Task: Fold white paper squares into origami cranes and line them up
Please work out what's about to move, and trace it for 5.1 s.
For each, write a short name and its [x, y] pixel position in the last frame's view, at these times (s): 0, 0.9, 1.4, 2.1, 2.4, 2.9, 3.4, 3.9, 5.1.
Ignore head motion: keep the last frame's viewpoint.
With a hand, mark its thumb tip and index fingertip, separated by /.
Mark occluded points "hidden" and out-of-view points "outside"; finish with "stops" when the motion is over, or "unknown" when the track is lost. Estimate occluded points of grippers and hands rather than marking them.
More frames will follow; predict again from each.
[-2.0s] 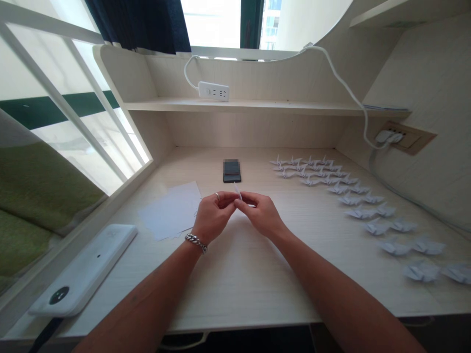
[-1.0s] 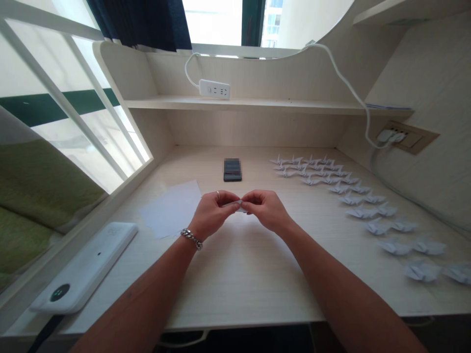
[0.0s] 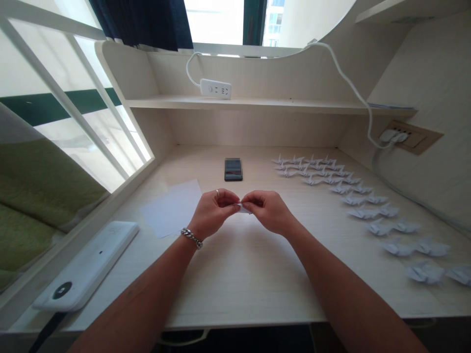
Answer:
partly folded white paper crane: [242, 208] [242, 209] [240, 208] [240, 203] [238, 194] [238, 197] [240, 197] [239, 198] [241, 194]
left hand: [243, 208]/[238, 202] [243, 207]/[238, 202] [240, 204]/[234, 198] [240, 195]/[235, 188] [244, 199]/[240, 200] [239, 197]/[237, 198] [240, 199]/[239, 200] [240, 198]/[235, 196] [240, 199]/[241, 198]
right hand: [244, 205]/[240, 206] [247, 205]/[243, 199] [245, 204]/[243, 210] [244, 201]/[244, 209] [243, 195]/[241, 200] [243, 197]/[242, 197] stops

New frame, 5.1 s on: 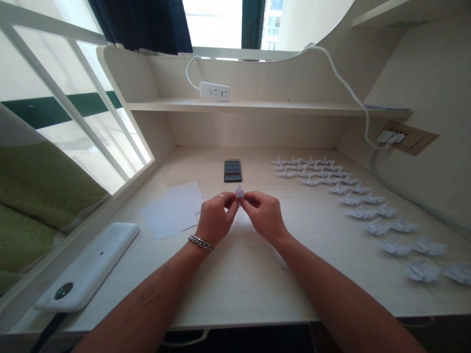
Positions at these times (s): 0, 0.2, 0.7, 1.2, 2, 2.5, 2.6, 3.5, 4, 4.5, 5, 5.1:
left hand: [239, 200]/[240, 199] [239, 200]/[241, 200] [246, 204]/[247, 200] [243, 200]/[244, 198] [241, 199]/[240, 202] [241, 200]/[240, 206] [241, 200]/[240, 205] [241, 200]/[236, 201] [237, 193]/[231, 191] [241, 200]/[236, 198] [243, 203]/[239, 200] [243, 204]/[239, 201]
right hand: [241, 200]/[237, 197] [241, 199]/[236, 195] [247, 191]/[248, 191] [242, 196]/[243, 194] [239, 198]/[240, 200] [242, 195]/[244, 198] [242, 195]/[242, 197] [239, 203]/[240, 207] [241, 197]/[242, 199] [241, 199]/[245, 196] [242, 203]/[243, 199] [242, 204]/[243, 199]

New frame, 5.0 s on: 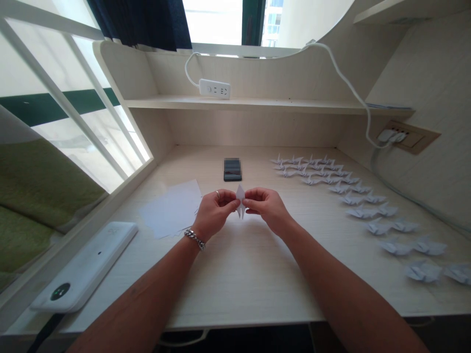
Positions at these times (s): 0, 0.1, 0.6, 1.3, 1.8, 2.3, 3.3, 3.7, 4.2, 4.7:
left hand: [243, 202]/[239, 200] [243, 203]/[239, 200] [244, 204]/[240, 201] [240, 201]/[240, 198] [243, 203]/[239, 200] [242, 204]/[238, 201] [240, 200]/[230, 196] [240, 199]/[231, 195] [240, 200]/[230, 193] [241, 200]/[236, 192]

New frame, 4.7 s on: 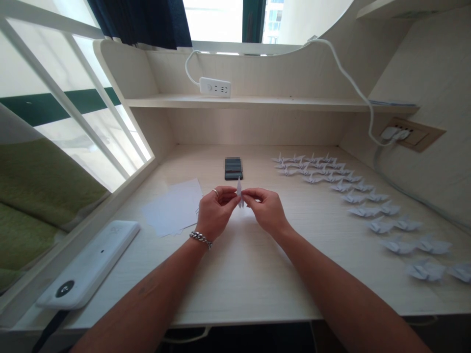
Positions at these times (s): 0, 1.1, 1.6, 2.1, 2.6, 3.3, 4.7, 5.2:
partly folded white paper crane: [240, 194] [242, 205] [241, 207] [241, 206] [242, 208] [240, 211] [237, 191] [236, 192]
left hand: [242, 199]/[237, 191] [243, 203]/[241, 199] [241, 204]/[242, 200] [243, 201]/[240, 197] [242, 202]/[241, 200] [241, 203]/[239, 201] [241, 196]/[238, 197] [240, 195]/[243, 196]
right hand: [243, 196]/[240, 194] [241, 202]/[243, 198] [241, 202]/[244, 199] [244, 201]/[242, 199] [246, 200]/[240, 201] [244, 205]/[244, 203] [240, 198]/[237, 192] [240, 197]/[237, 192]

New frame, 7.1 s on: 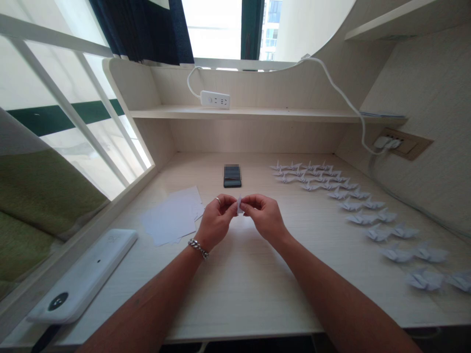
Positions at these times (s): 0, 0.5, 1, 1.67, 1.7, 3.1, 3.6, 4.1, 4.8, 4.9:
right hand: [239, 204]/[239, 203] [240, 204]/[241, 207] [241, 203]/[246, 199] [240, 207]/[247, 201] [241, 207]/[248, 201] [240, 203]/[241, 202] [239, 207]/[239, 205] [239, 207]/[240, 199] [242, 212]/[241, 214] [244, 211]/[241, 213]

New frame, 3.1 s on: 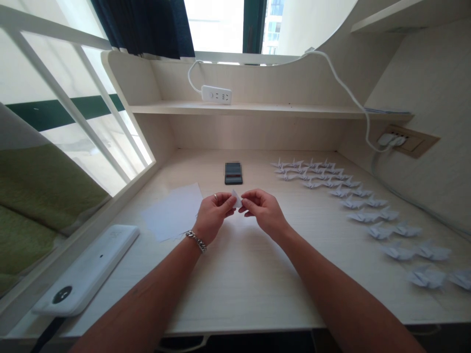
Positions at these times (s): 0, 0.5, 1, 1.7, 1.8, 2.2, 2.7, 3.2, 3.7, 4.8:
left hand: [240, 198]/[236, 201] [242, 199]/[239, 201] [243, 201]/[245, 200] [245, 205]/[245, 207] [244, 205]/[244, 208] [245, 205]/[243, 210] [244, 204]/[242, 207] [242, 199]/[238, 201] [244, 199]/[240, 206] [241, 202]/[235, 201]
right hand: [241, 200]/[242, 199] [240, 204]/[241, 202] [240, 204]/[241, 196] [243, 209]/[242, 210] [245, 208]/[242, 210] [246, 206]/[241, 208] [245, 204]/[239, 208] [243, 202]/[239, 203] [242, 204]/[241, 207] [244, 197]/[243, 198]

